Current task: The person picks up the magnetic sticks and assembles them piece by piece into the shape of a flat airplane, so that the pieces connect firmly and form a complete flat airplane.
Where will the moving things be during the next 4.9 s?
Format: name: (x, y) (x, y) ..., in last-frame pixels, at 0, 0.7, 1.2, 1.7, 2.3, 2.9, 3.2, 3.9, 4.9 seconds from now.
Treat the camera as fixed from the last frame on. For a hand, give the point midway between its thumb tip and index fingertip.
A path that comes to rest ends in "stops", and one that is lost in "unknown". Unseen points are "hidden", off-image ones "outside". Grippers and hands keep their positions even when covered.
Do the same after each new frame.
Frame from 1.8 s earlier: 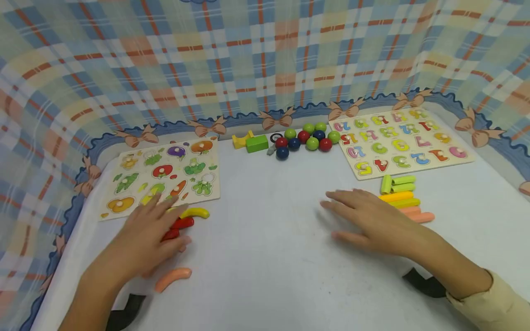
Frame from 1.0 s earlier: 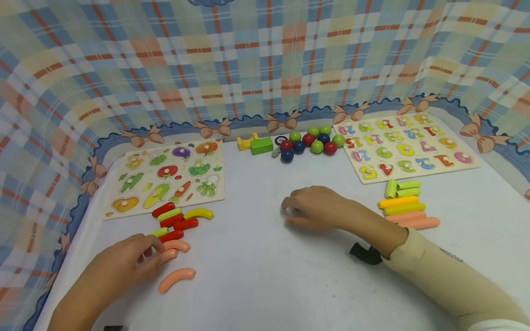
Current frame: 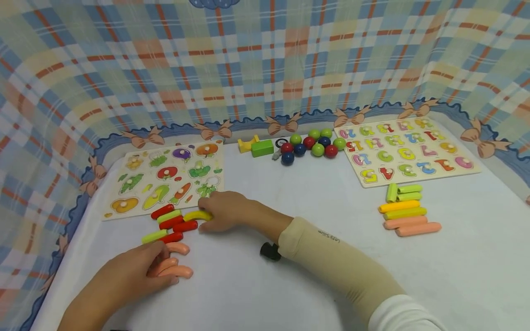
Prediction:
yellow curved magnetic stick: (197, 215) (213, 214) (234, 225) (237, 224) (248, 214) (249, 217) (240, 234) (240, 237) (237, 233)
pink curved magnetic stick: (176, 271) (180, 273) (214, 251) (217, 254) (218, 258) (219, 258) (220, 258) (220, 258) (227, 262)
short red magnetic stick: (171, 222) (190, 219) (207, 220) stops
left hand: (178, 271) (194, 272) (220, 241) (222, 245) (225, 252) (227, 252) stops
right hand: (205, 220) (222, 214) (243, 224) (241, 220) (248, 211) (250, 218) (244, 233) (241, 239) (239, 230)

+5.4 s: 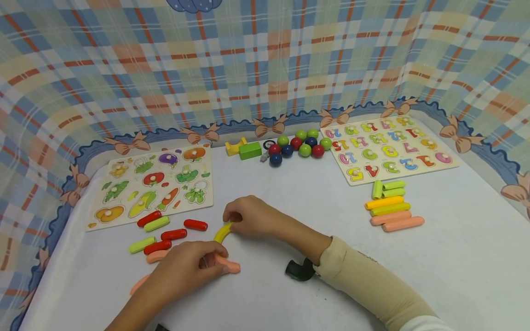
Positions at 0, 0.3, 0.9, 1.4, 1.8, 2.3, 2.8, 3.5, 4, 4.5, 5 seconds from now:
short red magnetic stick: (195, 224) (195, 224) (193, 224) (200, 217) (240, 218) (237, 224) stops
dark blue magnetic ball: (275, 160) (275, 160) (275, 160) (275, 160) (275, 160) (275, 160) (276, 161) (278, 161) (272, 189) (259, 216) (255, 216)
left hand: (231, 261) (230, 263) (226, 261) (223, 261) (223, 260) (225, 259) (227, 263) (227, 250) (239, 226) stops
right hand: (231, 225) (228, 228) (211, 222) (210, 217) (246, 215) (244, 223) (261, 176) (276, 165) (272, 189) (258, 216) (253, 215)

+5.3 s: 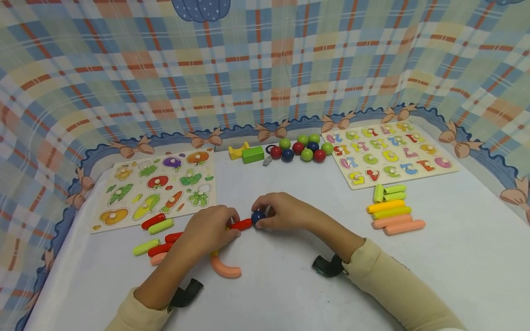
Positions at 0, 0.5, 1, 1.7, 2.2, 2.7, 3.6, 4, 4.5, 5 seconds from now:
short red magnetic stick: (173, 238) (173, 238) (173, 238) (173, 238) (178, 237) (196, 235) (248, 276) (250, 268) stops
left hand: (242, 229) (217, 233) (172, 259) (172, 281) (182, 242) (203, 243) (250, 279) stops
right hand: (257, 218) (258, 218) (260, 218) (261, 219) (260, 219) (260, 217) (259, 217) (258, 216) (266, 196) (285, 157)

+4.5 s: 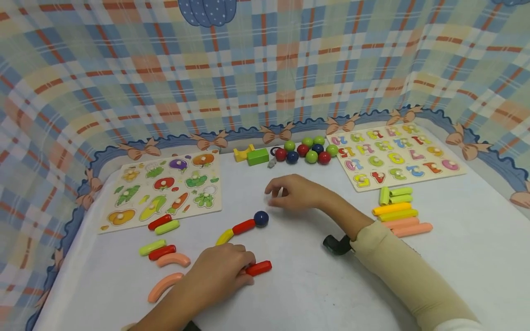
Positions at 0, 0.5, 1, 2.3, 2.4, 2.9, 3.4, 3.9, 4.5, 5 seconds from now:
pink curved magnetic stick: hidden hidden hidden hidden hidden (239, 277) (239, 277) (227, 276) stops
dark blue magnetic ball: (291, 157) (291, 158) (298, 195) (278, 267) stops
left hand: (257, 274) (256, 277) (251, 278) (253, 279) (253, 279) (252, 281) (252, 282) (198, 241) (166, 221) (174, 223)
right hand: (270, 198) (290, 159) (295, 197) (279, 265) (278, 266) (280, 266) (281, 267) (285, 251) (285, 250) (282, 233)

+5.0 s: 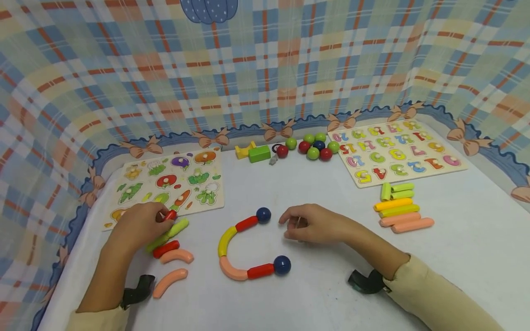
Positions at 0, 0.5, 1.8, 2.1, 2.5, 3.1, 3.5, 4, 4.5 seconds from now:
short red magnetic stick: (170, 217) (235, 204) (259, 203) stops
left hand: (177, 221) (243, 202) (256, 204) (201, 218) (184, 235) (222, 224) (258, 213) (270, 222) (268, 223)
right hand: (284, 229) (268, 213) (268, 219) (268, 219) (268, 219) (277, 199) (309, 155) (321, 153) (310, 179)

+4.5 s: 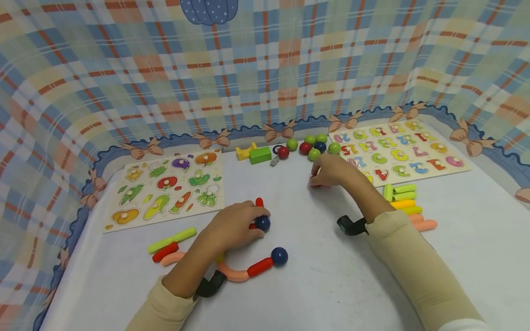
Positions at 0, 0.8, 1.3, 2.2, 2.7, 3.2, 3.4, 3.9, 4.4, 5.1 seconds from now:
pink curved magnetic stick: (173, 257) (173, 257) (173, 257) (173, 257) (173, 257) (173, 257) (182, 257) (182, 262) (239, 200) (275, 182)
left hand: (269, 225) (271, 224) (272, 226) (248, 227) (182, 236) (191, 248) (189, 262) (188, 260) (243, 204) (276, 185)
right hand: (311, 181) (262, 186) (259, 191) (274, 216) (273, 227) stops

